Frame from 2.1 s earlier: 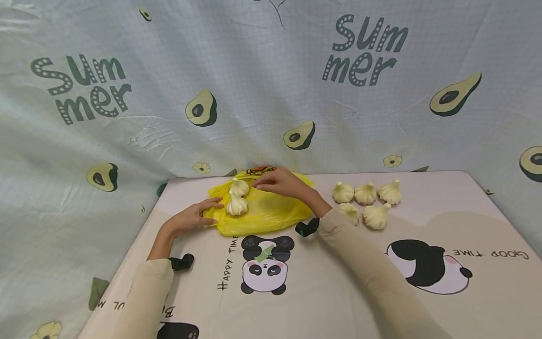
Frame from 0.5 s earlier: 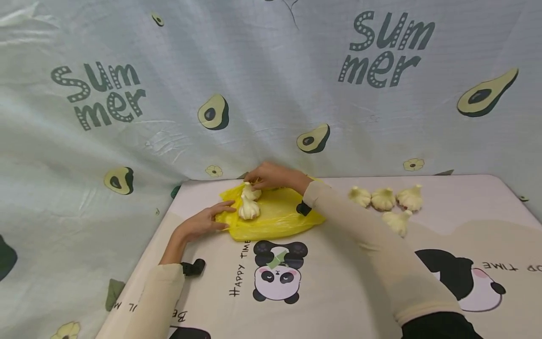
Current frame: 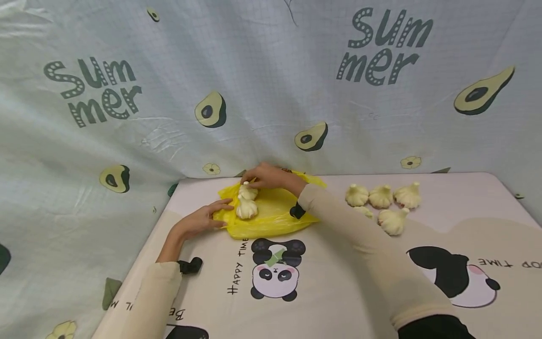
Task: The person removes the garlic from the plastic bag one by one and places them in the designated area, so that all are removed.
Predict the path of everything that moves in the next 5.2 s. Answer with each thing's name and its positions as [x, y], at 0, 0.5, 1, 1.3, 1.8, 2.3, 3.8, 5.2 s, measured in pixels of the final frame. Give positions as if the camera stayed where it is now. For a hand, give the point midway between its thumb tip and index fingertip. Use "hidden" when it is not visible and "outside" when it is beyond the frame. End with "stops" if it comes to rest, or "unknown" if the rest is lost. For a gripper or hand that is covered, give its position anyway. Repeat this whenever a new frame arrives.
white garlic bulb: [248, 192] [257, 187] [285, 198] [301, 203] [328, 213] [345, 213] [379, 221] [395, 221]
right hand: [240, 187] [247, 179] [272, 191] [290, 199] [319, 205] [338, 204] [375, 210] [394, 208]

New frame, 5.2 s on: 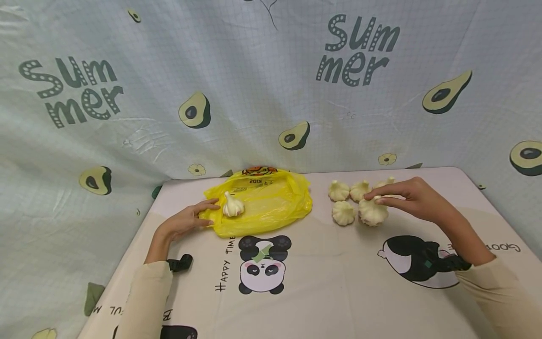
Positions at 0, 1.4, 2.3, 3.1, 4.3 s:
white garlic bulb: [373, 212] [403, 203] [396, 214] stops
right hand: [371, 201] [402, 193] [391, 204] [389, 203] [343, 207]

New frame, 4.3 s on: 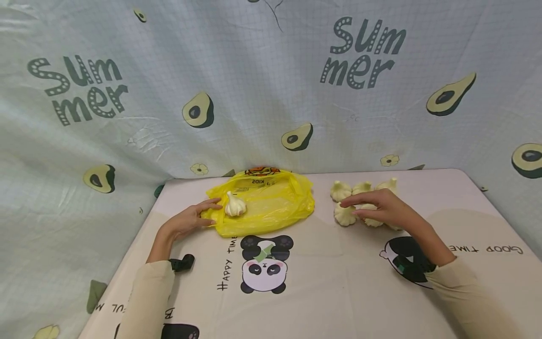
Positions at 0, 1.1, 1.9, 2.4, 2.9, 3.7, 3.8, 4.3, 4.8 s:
white garlic bulb: [235, 206] [235, 206] [235, 206] [235, 206] [235, 206] [235, 208] [235, 209] [238, 211] [252, 209]
right hand: [345, 210] [312, 204] [265, 198] [246, 194] [230, 192] [226, 197] [226, 198] [228, 202] [242, 202]

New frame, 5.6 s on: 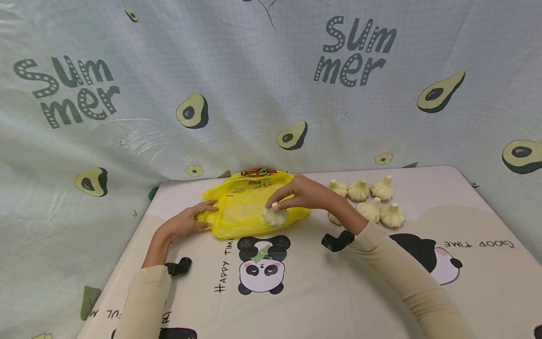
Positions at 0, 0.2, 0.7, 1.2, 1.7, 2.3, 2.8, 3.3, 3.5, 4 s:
white garlic bulb: [274, 216] [278, 216] [288, 217] [300, 223] [310, 218] [320, 217] [326, 220] [333, 223] [336, 223] hidden
right hand: [268, 210] [272, 211] [281, 212] [295, 215] [305, 209] [314, 207] [322, 211] [330, 215] [333, 216] unknown

